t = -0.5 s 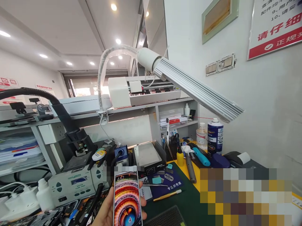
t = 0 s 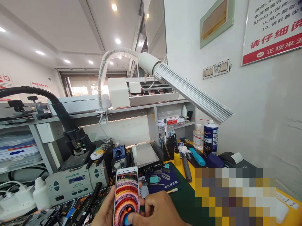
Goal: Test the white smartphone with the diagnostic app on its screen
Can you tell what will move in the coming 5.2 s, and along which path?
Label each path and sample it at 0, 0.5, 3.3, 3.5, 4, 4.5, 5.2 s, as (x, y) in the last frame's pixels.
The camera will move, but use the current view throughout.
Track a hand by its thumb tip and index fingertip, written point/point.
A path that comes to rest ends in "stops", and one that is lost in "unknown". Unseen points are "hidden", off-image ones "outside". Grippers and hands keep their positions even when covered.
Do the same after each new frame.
white smartphone: (127, 202) hidden (116, 195) (115, 198) (135, 207) (146, 198) (140, 199)
right hand: (132, 214)/(151, 220) (145, 179)/(154, 198) outside (134, 208)/(137, 216) (141, 187)/(128, 205) (143, 183)/(138, 192) (147, 191)/(134, 189)

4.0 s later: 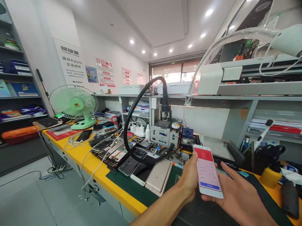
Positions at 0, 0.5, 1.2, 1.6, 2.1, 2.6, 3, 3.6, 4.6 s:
white smartphone: (207, 171) (218, 174) (213, 170) (205, 171) (205, 175) stops
left hand: (205, 156)/(210, 160) (215, 170)/(220, 174) (206, 167)/(217, 167) (200, 169)/(205, 168) (203, 177)/(201, 168) (205, 180)/(201, 168) (202, 176)/(202, 168) (199, 160)/(207, 169) (197, 160)/(204, 171)
right hand: (218, 163)/(202, 166) (220, 162)/(208, 166) (223, 169)/(206, 161) (217, 182)/(201, 165) (212, 178)/(200, 167) (215, 183)/(201, 167) (216, 162)/(200, 169) (211, 185)/(199, 166) (211, 186)/(200, 168)

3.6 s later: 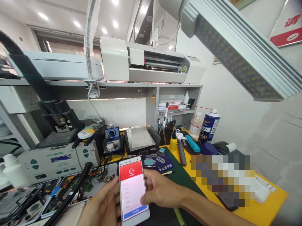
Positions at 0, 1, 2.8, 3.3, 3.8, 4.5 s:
right hand: (139, 210)/(124, 185) (139, 210)/(125, 186) (137, 209)/(126, 182) (140, 203)/(126, 181) (143, 181)/(133, 171) (140, 206)/(134, 215)

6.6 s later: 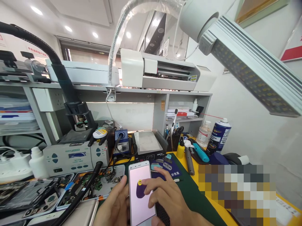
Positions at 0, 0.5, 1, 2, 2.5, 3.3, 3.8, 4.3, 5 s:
white smartphone: (142, 195) (138, 192) (143, 197) (138, 191) (139, 194) (138, 191) (138, 189) (135, 189) (141, 194)
left hand: (131, 177)/(146, 172) (125, 172)/(146, 169) (133, 175)/(150, 170) (124, 171)/(143, 168) (128, 173)/(147, 170) unknown
right hand: (153, 220)/(151, 209) (153, 222)/(154, 216) (149, 212)/outside (157, 211)/(156, 213) (147, 214)/outside (158, 220)/(157, 214) (158, 207)/(160, 209) (149, 214)/outside (147, 219)/outside

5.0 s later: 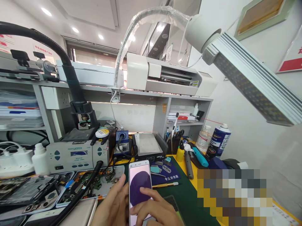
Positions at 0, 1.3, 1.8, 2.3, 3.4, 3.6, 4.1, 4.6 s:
white smartphone: (141, 195) hidden hidden hidden (135, 188) (135, 188) (135, 189) (138, 191)
right hand: (146, 220)/outside (162, 204)/(166, 206) (162, 203)/(167, 209) (162, 217)/(163, 220) (151, 213)/(157, 225) (148, 215)/outside (153, 212)/outside (141, 221)/outside

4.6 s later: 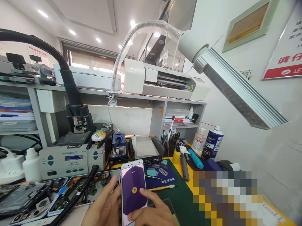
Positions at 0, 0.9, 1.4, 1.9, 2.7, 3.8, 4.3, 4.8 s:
right hand: (137, 225)/outside (143, 223)/outside (147, 218)/outside (147, 220)/outside (145, 225)/outside unknown

